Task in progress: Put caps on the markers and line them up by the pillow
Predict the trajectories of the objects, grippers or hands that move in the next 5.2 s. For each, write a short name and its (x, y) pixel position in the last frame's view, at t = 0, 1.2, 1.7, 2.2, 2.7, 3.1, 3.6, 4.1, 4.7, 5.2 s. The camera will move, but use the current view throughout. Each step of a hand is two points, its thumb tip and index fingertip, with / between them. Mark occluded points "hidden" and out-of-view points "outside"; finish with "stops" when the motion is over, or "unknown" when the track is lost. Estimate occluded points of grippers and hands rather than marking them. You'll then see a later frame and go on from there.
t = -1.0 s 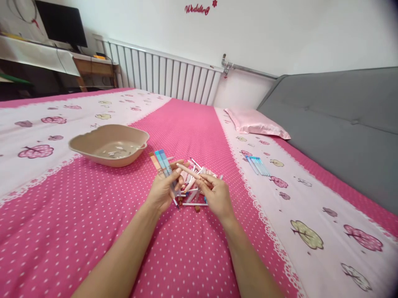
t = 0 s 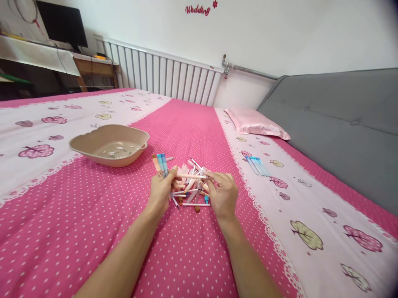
blue marker: (165, 166) (160, 164) (194, 189) (211, 171) (189, 184) (187, 179) (187, 180) (191, 177) (192, 175) (187, 173)
blue marker: (162, 166) (158, 164) (191, 186) (174, 176) (167, 170) (168, 169) (165, 169) (167, 168) (171, 168) (156, 167)
peach marker with brown end: (157, 167) (155, 164) (188, 181) (166, 170) (159, 170) (163, 169) (161, 168) (163, 167) (166, 167) (151, 166)
left hand: (179, 165)/(179, 177) (176, 170)/(168, 162) (206, 198)/(205, 199) (185, 173)/(190, 172) (182, 166)/(187, 163) (186, 168)/(186, 171) (184, 166)/(177, 176) (188, 170)/(183, 171) (189, 172)/(187, 163) (176, 164)/(166, 172)
right hand: (210, 178)/(204, 172) (214, 180)/(213, 169) (193, 184)/(192, 188) (216, 170)/(215, 171) (191, 182)/(190, 186) (191, 182)/(191, 196) (189, 185)/(188, 188) (192, 183)/(190, 180) (196, 180)/(194, 175) (208, 180)/(203, 173)

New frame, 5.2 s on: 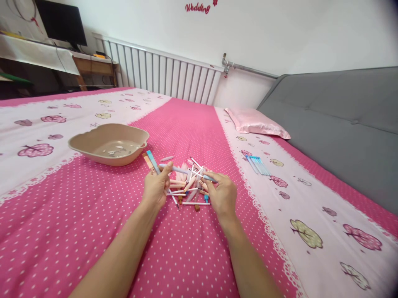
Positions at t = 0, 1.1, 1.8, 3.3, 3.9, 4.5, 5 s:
blue marker: (155, 166) (204, 173) (187, 177) (201, 173) hidden hidden hidden
peach marker with brown end: (150, 165) (179, 165) (172, 163) (177, 166) (189, 174) (188, 180) (186, 180)
left hand: (175, 163)/(166, 171) (187, 169)/(192, 172) (185, 168)/(187, 170) (188, 180)/(186, 165) (190, 175)/(190, 173) (186, 169)/(192, 163) (184, 168)/(176, 181)
right hand: (208, 179)/(202, 172) (210, 170)/(211, 173) (192, 181)/(191, 194) (202, 180)/(202, 166) (204, 176)/(205, 177) (194, 181)/(188, 193) (189, 184)/(186, 185)

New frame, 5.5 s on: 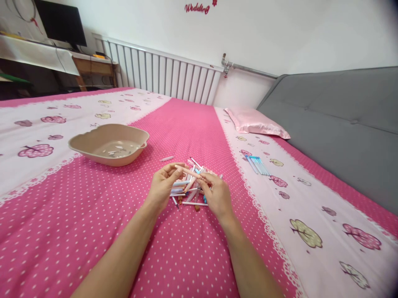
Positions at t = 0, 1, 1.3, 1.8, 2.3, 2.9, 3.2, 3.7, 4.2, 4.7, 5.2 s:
bunch of blue markers: (257, 165) (257, 165) (257, 165) (257, 165) (254, 157) (250, 154) (231, 167) (222, 186) (201, 240) (197, 247) (191, 242)
left hand: (186, 169)/(184, 166) (176, 167)/(174, 178) (177, 172)/(172, 168) (174, 167)/(171, 167) (174, 168)/(170, 167) (174, 170)/(171, 170) (170, 180)/(170, 178) (132, 267)/(143, 252) (132, 282)/(142, 260) (148, 266)/(152, 253) (148, 271)/(152, 257)
right hand: (199, 179)/(196, 177) (209, 181)/(206, 168) (210, 174)/(211, 163) (245, 165)/(258, 163) (249, 164)/(269, 163) (255, 166)/(255, 161) (249, 169)/(239, 167) (232, 181)/(231, 175) (197, 226)/(197, 220) (198, 228)/(197, 227) (204, 224)/(204, 219)

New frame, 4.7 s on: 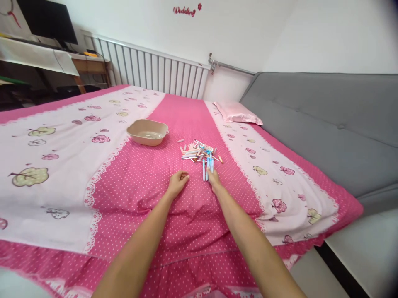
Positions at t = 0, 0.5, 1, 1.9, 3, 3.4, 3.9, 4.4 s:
blue marker: hidden (212, 171) (212, 162) (207, 167) (203, 165) (202, 165) (203, 164) (221, 162)
left hand: (189, 176)/(188, 175) (190, 177)/(189, 175) (195, 172)/(193, 173) (202, 173)/(201, 175) (191, 162)/(193, 176) (196, 168)/(193, 169) (191, 161)/(191, 172) (189, 164)/(187, 172)
right hand: (207, 167)/(205, 169) (209, 165)/(209, 166) (209, 160)/(206, 162) (208, 162)/(208, 167) (205, 164)/(206, 162) (206, 164)/(208, 162) (213, 163)/(214, 163) (222, 161)/(223, 162)

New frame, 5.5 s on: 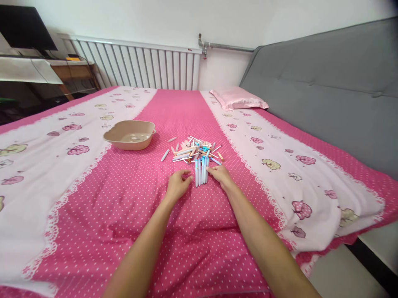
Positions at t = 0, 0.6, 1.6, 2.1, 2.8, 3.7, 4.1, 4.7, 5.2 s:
blue marker: (207, 171) (205, 165) (200, 169) (197, 171) (195, 168) (225, 155) hidden hidden hidden
blue marker: hidden hidden hidden hidden (205, 172) (205, 172) (205, 172) (205, 170) (196, 171)
left hand: (192, 178)/(192, 173) (204, 180)/(197, 170) (194, 174)/(188, 171) (183, 169)/(185, 184) (177, 166)/(181, 180) (177, 171)/(176, 174) (175, 164)/(174, 160) (190, 176)/(188, 171) (191, 178)/(190, 177)
right hand: (205, 168)/(209, 174) (202, 166)/(203, 163) (202, 163)/(199, 164) (202, 163)/(199, 163) (206, 160)/(205, 160) (222, 151)/(222, 153) unknown

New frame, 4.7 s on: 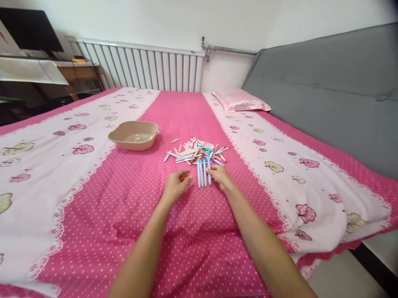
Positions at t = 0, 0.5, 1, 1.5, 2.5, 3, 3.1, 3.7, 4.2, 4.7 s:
blue marker: (209, 171) (200, 172) (202, 172) (201, 171) (197, 168) (227, 162) (239, 160) (223, 166) stops
blue marker: (205, 174) (205, 174) (205, 174) (205, 174) (205, 174) (205, 174) (205, 174) (205, 174) (205, 174) (201, 167)
left hand: (193, 176)/(191, 172) (194, 178)/(193, 177) (191, 171)/(195, 188) (190, 173)/(189, 180) (178, 167)/(180, 180) (180, 171)/(180, 183) (178, 171)/(178, 180) (172, 169)/(171, 167) (184, 172)/(182, 163) (199, 182)/(193, 173)
right hand: (203, 169)/(206, 170) (200, 166)/(201, 170) (203, 166)/(201, 170) (204, 164)/(202, 166) (210, 159)/(207, 163) (222, 155)/(223, 159) (230, 150)/(230, 155) (227, 160)/(225, 159) (206, 169)/(208, 169) (199, 167)/(198, 167)

